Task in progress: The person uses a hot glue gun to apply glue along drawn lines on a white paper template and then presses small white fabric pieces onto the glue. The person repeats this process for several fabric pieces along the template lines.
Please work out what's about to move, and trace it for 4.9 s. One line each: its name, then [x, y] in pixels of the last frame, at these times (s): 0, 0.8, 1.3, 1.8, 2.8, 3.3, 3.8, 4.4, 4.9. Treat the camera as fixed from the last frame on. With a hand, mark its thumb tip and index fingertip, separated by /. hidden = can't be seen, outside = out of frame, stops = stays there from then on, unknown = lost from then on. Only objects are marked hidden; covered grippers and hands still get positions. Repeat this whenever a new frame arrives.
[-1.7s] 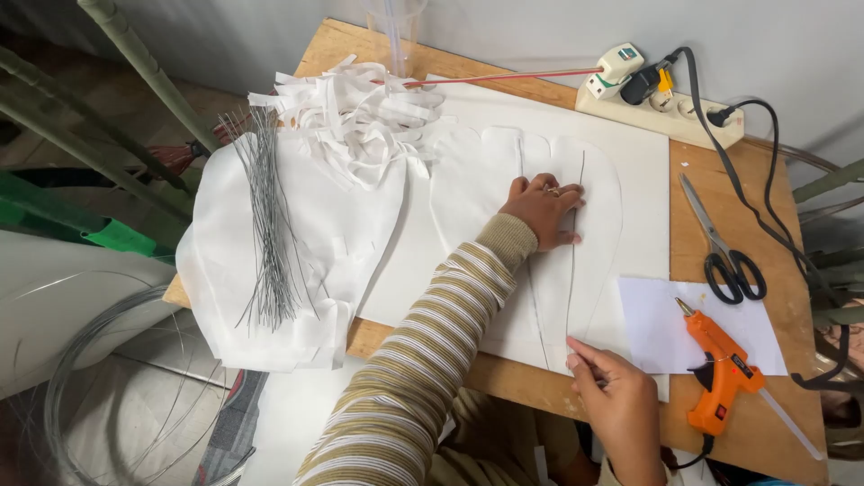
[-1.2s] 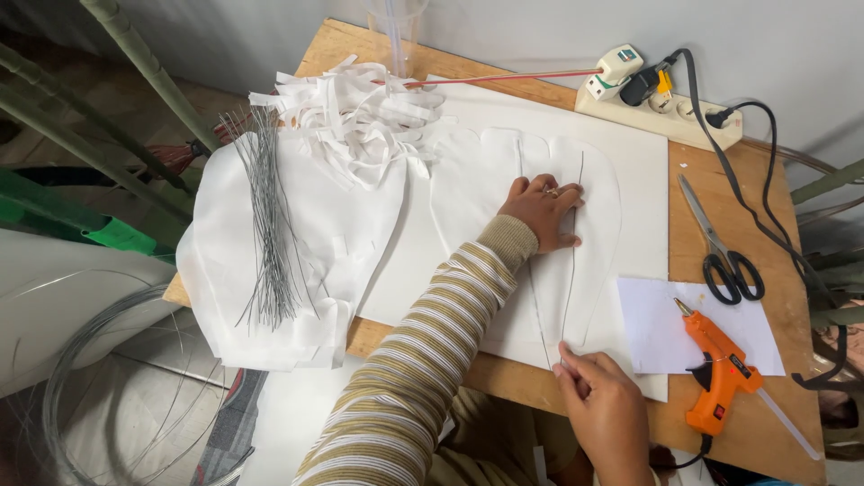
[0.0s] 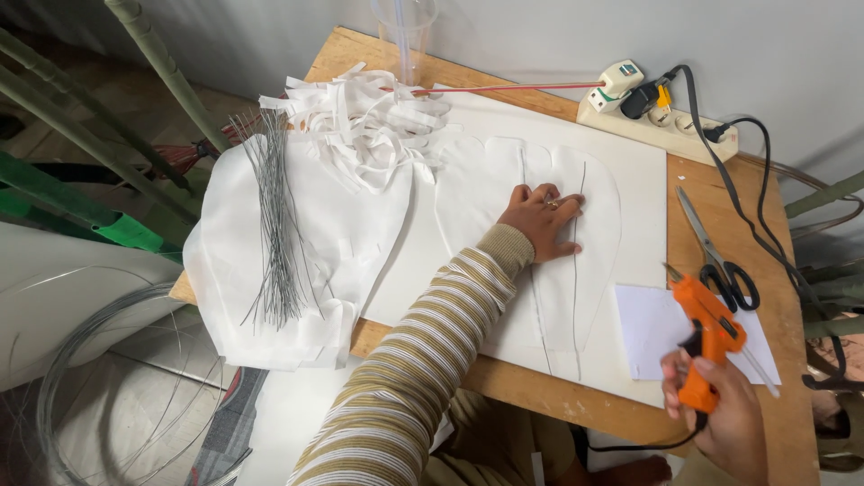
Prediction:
orange hot glue gun: [710, 324] [661, 183] [649, 174] stops
right hand: [697, 359]/[683, 360] [644, 198]/[637, 199] [640, 186]/[631, 182] [639, 189]/[630, 189] [633, 189]/[626, 199] stops

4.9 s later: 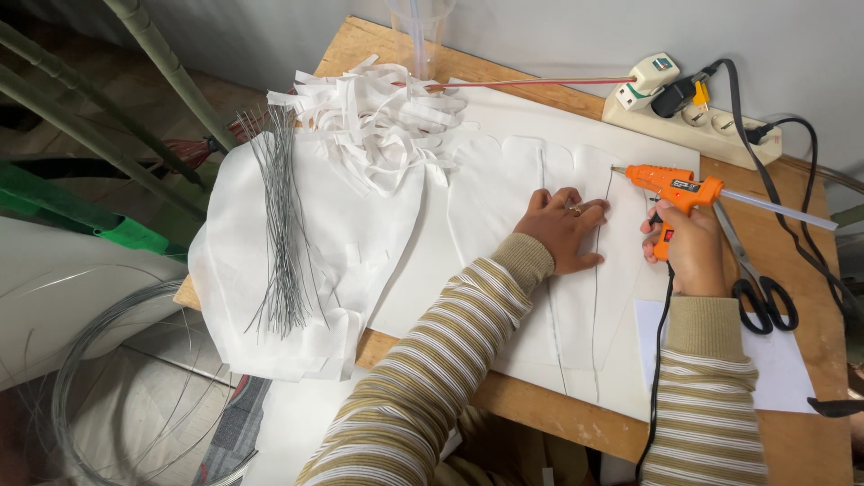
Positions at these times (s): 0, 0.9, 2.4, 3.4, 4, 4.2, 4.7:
orange hot glue gun: [678, 188] [680, 190] [678, 193] [686, 193] [712, 301] [741, 345] [740, 347]
right hand: [661, 201]/[654, 211] [664, 203]/[659, 219] [661, 208]/[658, 219] [674, 206]/[657, 217] [698, 321]/[678, 352] [729, 355]/[711, 413] [703, 371]/[718, 364]

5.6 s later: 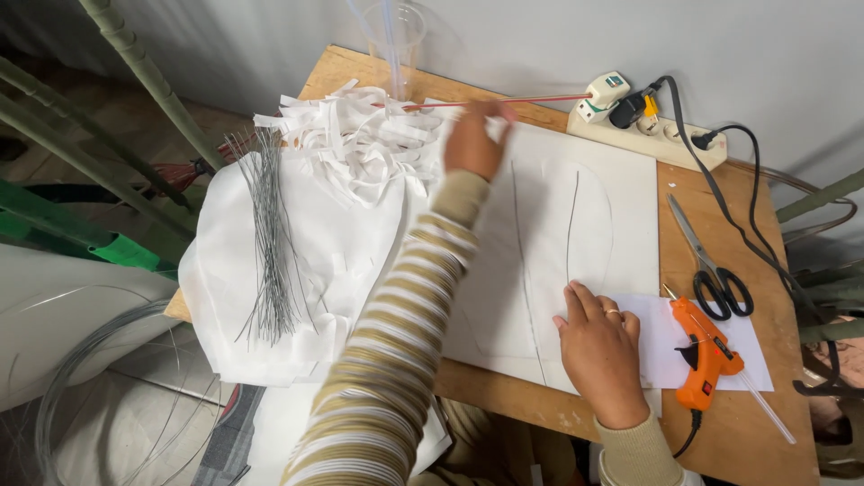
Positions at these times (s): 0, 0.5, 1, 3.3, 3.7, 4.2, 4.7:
left hand: [508, 125]/[506, 117] [380, 4]/outside outside [377, 461]/[359, 470] [545, 226]/[557, 211] [563, 232]/[564, 222] [575, 221]/[570, 211]
right hand: [558, 322]/[571, 290] [556, 320]/[569, 290] [555, 323]/[570, 291] [553, 312]/[566, 288] [556, 314]/[568, 291] [555, 310]/[569, 288] [525, 243]/[520, 227]

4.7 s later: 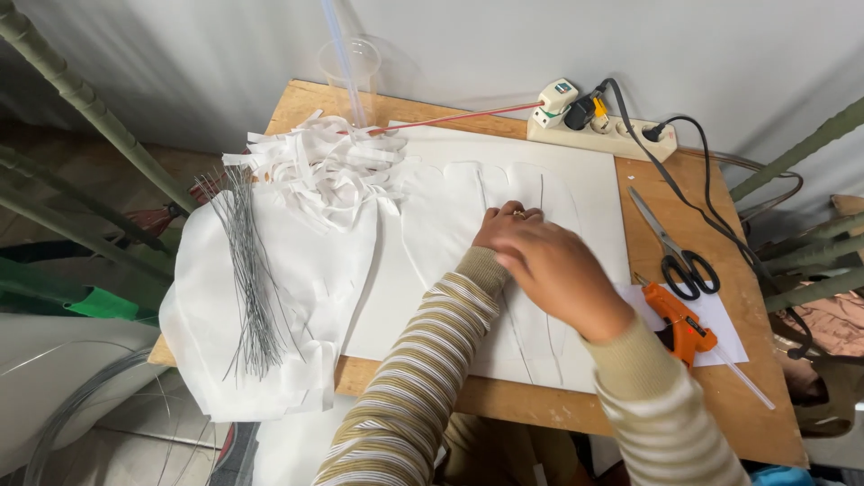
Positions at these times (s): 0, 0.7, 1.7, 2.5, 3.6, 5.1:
white fabric strip: hidden [395, 182] [571, 229] [563, 242] [548, 196] [547, 196]
left hand: [547, 226]/[541, 217] [542, 243]/[538, 229] stops
right hand: [498, 255]/[492, 241] [402, 183]/[403, 188] [583, 222]/[566, 209] [575, 237]/[560, 223] [555, 178]/[547, 175] [577, 189]/[555, 179]

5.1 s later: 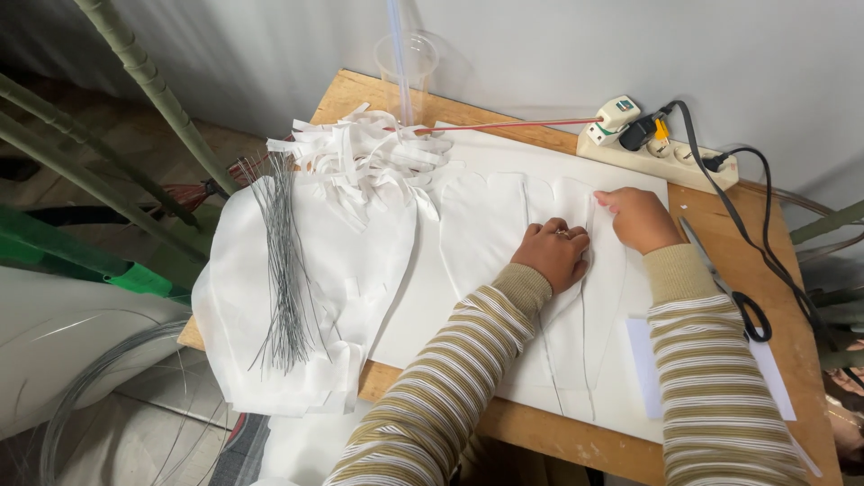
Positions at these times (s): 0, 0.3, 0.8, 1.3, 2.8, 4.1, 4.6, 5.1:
orange hot glue gun: hidden hidden hidden hidden hidden [725, 376] [743, 372] [707, 304]
white fabric strip: [591, 216] [591, 218] [590, 217] [590, 222] [591, 224] [588, 248] [581, 245] [575, 194]
left hand: [581, 264]/[580, 250] [581, 264]/[581, 249] [581, 265]/[580, 251] [580, 264]/[581, 248] [582, 266]/[581, 251] [575, 268]/[586, 276] [572, 234]/[592, 225] [576, 180]/[577, 179]
right hand: [625, 212]/[602, 199] [620, 212]/[595, 194] [623, 208]/[599, 193] [621, 231]/[593, 209] [621, 232]/[590, 202] [728, 399]/[727, 444] [741, 395]/[727, 408] [701, 350]/[673, 311]

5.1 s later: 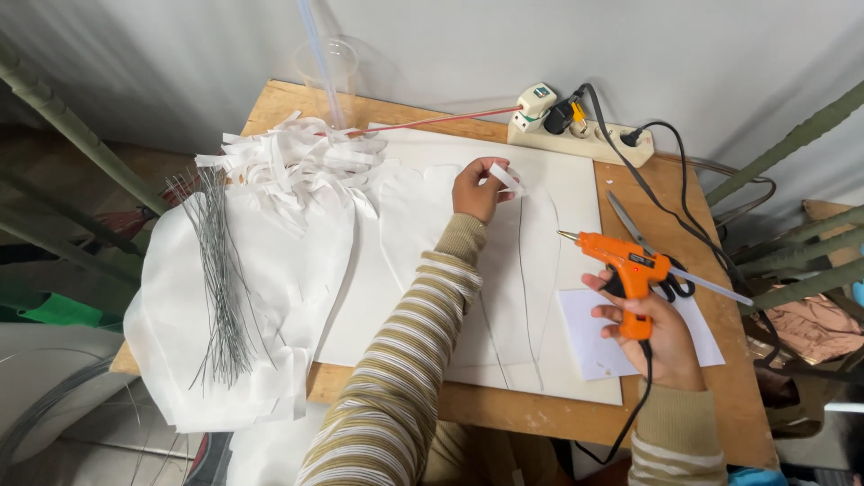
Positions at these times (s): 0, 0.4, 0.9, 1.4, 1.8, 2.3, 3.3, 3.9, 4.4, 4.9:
orange hot glue gun: [628, 263] [602, 210] [589, 205] [583, 205] [583, 203] [584, 204] [577, 204] stops
white fabric strip: [505, 177] [485, 176] [483, 174] [489, 175] stops
left hand: [504, 163]/[506, 163] [484, 168]/[487, 164] [486, 164]/[487, 160] [495, 164]/[496, 159] [496, 164]/[498, 159] stops
right hand: [627, 307]/[603, 275] [587, 238]/[583, 227] [576, 226]/[570, 220] [570, 226]/[566, 223] [567, 225]/[565, 221] [569, 227]/[567, 224] [563, 227]/[560, 225] stops

